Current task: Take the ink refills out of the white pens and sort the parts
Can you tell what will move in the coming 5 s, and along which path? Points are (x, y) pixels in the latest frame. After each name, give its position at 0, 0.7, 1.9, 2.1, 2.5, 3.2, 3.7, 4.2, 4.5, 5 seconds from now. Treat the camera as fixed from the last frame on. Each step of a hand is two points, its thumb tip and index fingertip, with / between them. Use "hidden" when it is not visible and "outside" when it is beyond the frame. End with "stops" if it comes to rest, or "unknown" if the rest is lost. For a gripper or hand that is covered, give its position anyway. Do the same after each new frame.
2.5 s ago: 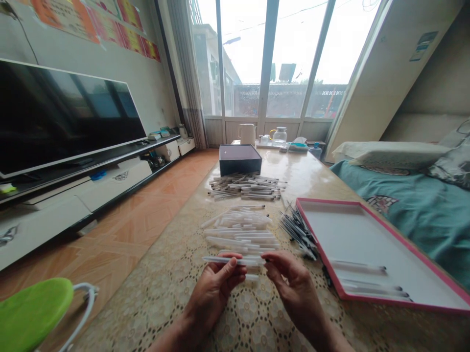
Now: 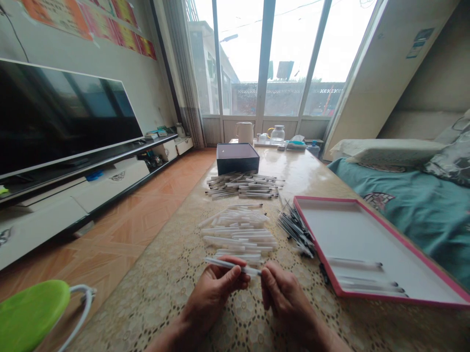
white pen: (234, 266) (236, 271) (275, 251) (259, 271) (247, 279) (242, 282) (290, 247) (360, 275) stops
translucent pen cap: hidden hidden (229, 248) (222, 267) (226, 269) hidden hidden hidden hidden hidden
left hand: (241, 268)/(244, 265) (253, 278)/(251, 274) (240, 246)/(241, 248) (229, 264)/(230, 267) (232, 265)/(232, 272) (238, 275)/(239, 279) (230, 263)/(232, 254) (236, 265)/(237, 259) (235, 263)/(236, 260) (231, 276)/(239, 268)
right hand: (263, 270)/(264, 294) (256, 281)/(250, 278) (279, 262)/(272, 260) (269, 278)/(263, 278) (262, 286)/(261, 292) (255, 294)/(259, 312) (305, 258)/(295, 253) (359, 268)/(353, 269) (340, 254)/(334, 254) (293, 237)/(293, 238)

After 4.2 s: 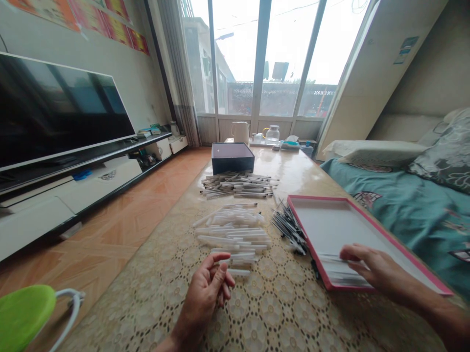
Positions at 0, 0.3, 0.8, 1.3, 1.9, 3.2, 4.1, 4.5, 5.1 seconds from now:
white pen: (236, 272) (236, 272) (236, 272) (234, 273) (223, 261) (219, 261) (224, 263) (226, 264) (228, 266)
black ink refill: hidden hidden hidden (262, 246) (260, 276) hidden hidden hidden hidden
small black pen end plug: hidden hidden hidden hidden hidden (280, 235) (253, 264) stops
left hand: (231, 264)/(231, 259) (230, 262)/(231, 259) (226, 275)/(234, 267) (223, 274)/(232, 273) (214, 263)/(219, 256) (218, 264)/(220, 260) (227, 266)/(225, 261) (230, 266)/(228, 261) (233, 268)/(232, 265)
right hand: (348, 264)/(343, 265) (331, 251)/(325, 251) (287, 235)/(287, 236) (273, 257)/(274, 265) (270, 287)/(268, 287) (288, 241)/(283, 245) (252, 270)/(251, 268) (252, 270)/(250, 268) (257, 270)/(255, 276)

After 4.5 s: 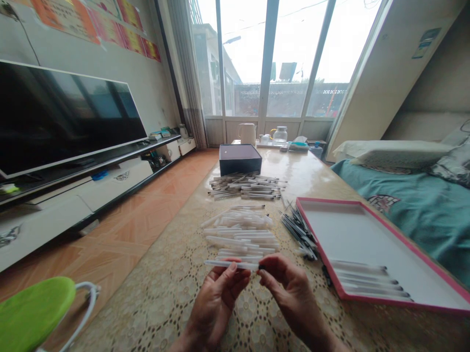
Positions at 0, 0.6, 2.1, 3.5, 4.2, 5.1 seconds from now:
white pen: (234, 265) (236, 267) (236, 269) (237, 272) (271, 244) (251, 278)
left hand: (238, 267)/(236, 262) (241, 270)/(240, 266) (242, 269)/(242, 266) (250, 275)/(251, 273) (240, 252)/(249, 250) (228, 264)/(228, 268)
right hand: (260, 272)/(258, 270) (265, 272)/(263, 278) (265, 273)/(267, 290) (262, 277)/(258, 281) (279, 257)/(275, 261) (264, 290)/(260, 293)

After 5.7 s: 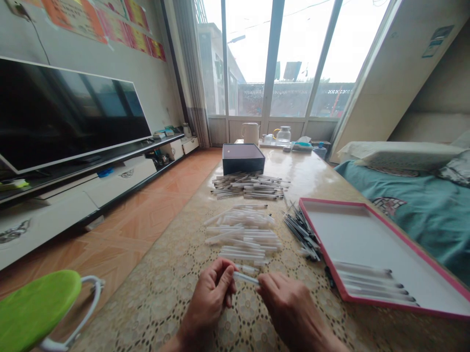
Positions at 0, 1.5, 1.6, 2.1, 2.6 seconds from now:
white pen: (248, 279) (356, 265) (357, 262) (354, 256) (354, 256)
left hand: (236, 267)/(237, 274) (239, 263)/(240, 260) (240, 264)/(240, 262) (235, 266)/(231, 268) (239, 266)/(236, 267)
right hand: (261, 288)/(262, 295) (367, 267)/(363, 267) (357, 263)/(351, 261) (263, 269)/(255, 268) (262, 248)/(258, 251)

